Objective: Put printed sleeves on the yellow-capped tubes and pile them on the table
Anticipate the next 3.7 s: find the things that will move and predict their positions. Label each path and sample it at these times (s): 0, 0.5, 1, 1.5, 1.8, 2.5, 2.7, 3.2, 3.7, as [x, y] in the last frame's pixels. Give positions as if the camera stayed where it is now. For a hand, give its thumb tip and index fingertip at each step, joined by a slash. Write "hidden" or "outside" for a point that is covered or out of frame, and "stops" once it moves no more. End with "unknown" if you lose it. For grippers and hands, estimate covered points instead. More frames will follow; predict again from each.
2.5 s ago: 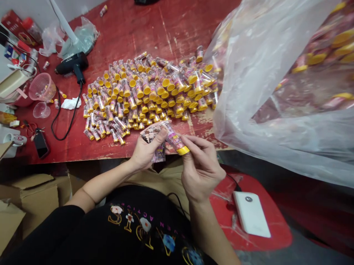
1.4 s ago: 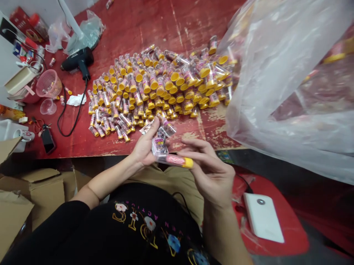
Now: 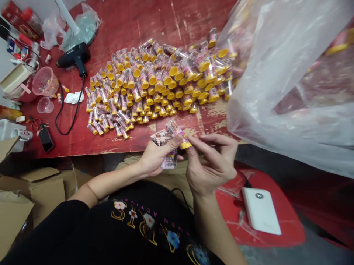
stack of printed sleeves: [165, 145] [165, 140] [145, 133] [162, 130] [162, 131] [163, 142] [163, 141] [167, 138] [174, 138]
yellow-capped tube: [179, 135] [177, 127] hidden hidden hidden hidden hidden hidden hidden
yellow-capped tube: hidden hidden hidden [337, 74] [195, 134] [206, 145] [204, 144] [197, 141] [192, 140]
left hand: [189, 133]/[185, 126] [185, 124]/[182, 123] [157, 122]/[156, 118] [180, 114]/[170, 121] [178, 113]/[169, 123] [175, 117]/[173, 130] [175, 117]/[173, 133] [189, 123]/[182, 131] [204, 133]/[188, 139]
right hand: [186, 145]/[190, 136] [185, 135]/[188, 128] [247, 47]/[245, 35] [269, 83]/[273, 87] [176, 129]/[181, 127] [211, 147]/[220, 136] [214, 147]/[217, 138] [207, 156]/[214, 142] [195, 148]/[203, 139]

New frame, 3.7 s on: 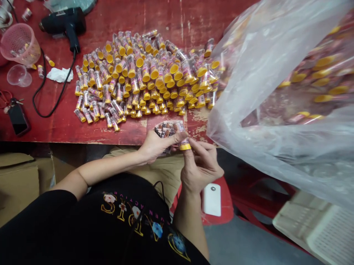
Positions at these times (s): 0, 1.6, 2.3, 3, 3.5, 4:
stack of printed sleeves: [166, 134] [164, 117] [150, 127] [154, 129] [155, 131] [158, 133]
yellow-capped tube: hidden [325, 100] [243, 121] [183, 135] [183, 139] [183, 134]
left hand: [196, 132]/[178, 136] [186, 105]/[169, 110] [166, 103]/[155, 120] [177, 110]/[161, 124] [181, 113]/[164, 126] [190, 125]/[174, 128]
right hand: [183, 145]/[190, 138] [267, 91]/[266, 101] unknown

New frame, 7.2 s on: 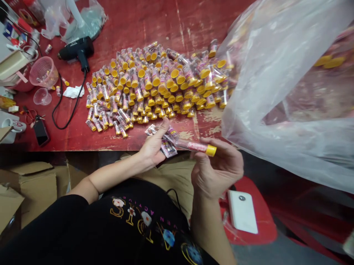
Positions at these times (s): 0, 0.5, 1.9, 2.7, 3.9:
stack of printed sleeves: hidden [157, 136] [159, 135] [166, 140] [165, 125]
yellow-capped tube: [196, 146] [184, 150] [186, 152] [187, 142] hidden
right hand: [192, 151]/[210, 143] [185, 163]/[195, 156] [185, 166]/[198, 158] [189, 150]/[196, 141] unknown

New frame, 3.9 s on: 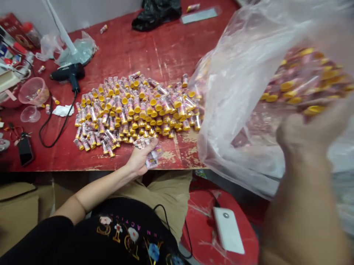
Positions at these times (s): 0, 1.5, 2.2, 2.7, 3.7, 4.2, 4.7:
stack of printed sleeves: [147, 149] [143, 160] [148, 161] [144, 158] [141, 158] [167, 145] [144, 161]
yellow-capped tube: hidden [173, 169] [167, 169] [157, 151] hidden hidden hidden
yellow-capped tube: hidden hidden hidden hidden hidden [228, 140] [192, 168]
left hand: [164, 138]/[155, 142] [159, 147]/[152, 146] [166, 158]/[157, 142] [163, 155]/[150, 136] [154, 146]/[147, 150] [187, 130]/[171, 137] [155, 139]/[150, 150]

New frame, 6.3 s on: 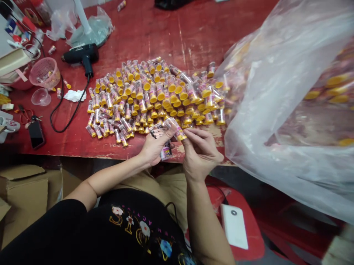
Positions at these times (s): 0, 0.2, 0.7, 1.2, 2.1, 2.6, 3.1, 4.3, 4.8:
stack of printed sleeves: [161, 139] [159, 129] [158, 147] [177, 149] [162, 140] [181, 153] [191, 144] [180, 142] [184, 156]
yellow-capped tube: [176, 130] [176, 103] hidden hidden hidden hidden hidden hidden hidden
yellow-capped tube: hidden hidden hidden hidden hidden hidden [225, 163] [246, 160] [246, 174]
left hand: [184, 125]/[172, 130] [169, 110]/[168, 115] [164, 135]/[167, 137] [193, 136]/[187, 140] [174, 127]/[165, 133] [202, 142]/[190, 140] [224, 140]/[203, 137] [207, 134]/[183, 143] [208, 143]/[187, 155]
right hand: [182, 136]/[183, 131] [178, 106]/[177, 101] [338, 84]/[347, 88] [336, 99]/[336, 96] [206, 164]/[202, 160] unknown

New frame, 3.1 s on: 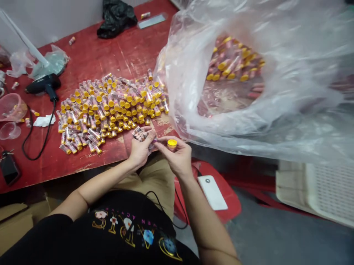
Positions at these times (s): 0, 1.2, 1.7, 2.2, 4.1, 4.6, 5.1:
stack of printed sleeves: [143, 138] [135, 139] [139, 148] [137, 148] [138, 134] [136, 137] [134, 142]
yellow-capped tube: [171, 145] [178, 138] [176, 148] [159, 155] hidden [139, 78] [139, 78]
yellow-capped tube: hidden hidden hidden hidden [218, 102] [166, 142] [160, 148]
left hand: [159, 128]/[151, 129] [148, 126]/[139, 139] [147, 133]/[144, 147] [150, 136]/[145, 147] [143, 119]/[143, 127] [149, 131]/[141, 128] [145, 127]/[138, 131]
right hand: [156, 144]/[160, 141] [179, 139]/[167, 135] [181, 151]/[183, 142] [163, 165]/[168, 156] [208, 94]/[211, 99] [150, 136]/[154, 136] [156, 153]/[165, 138]

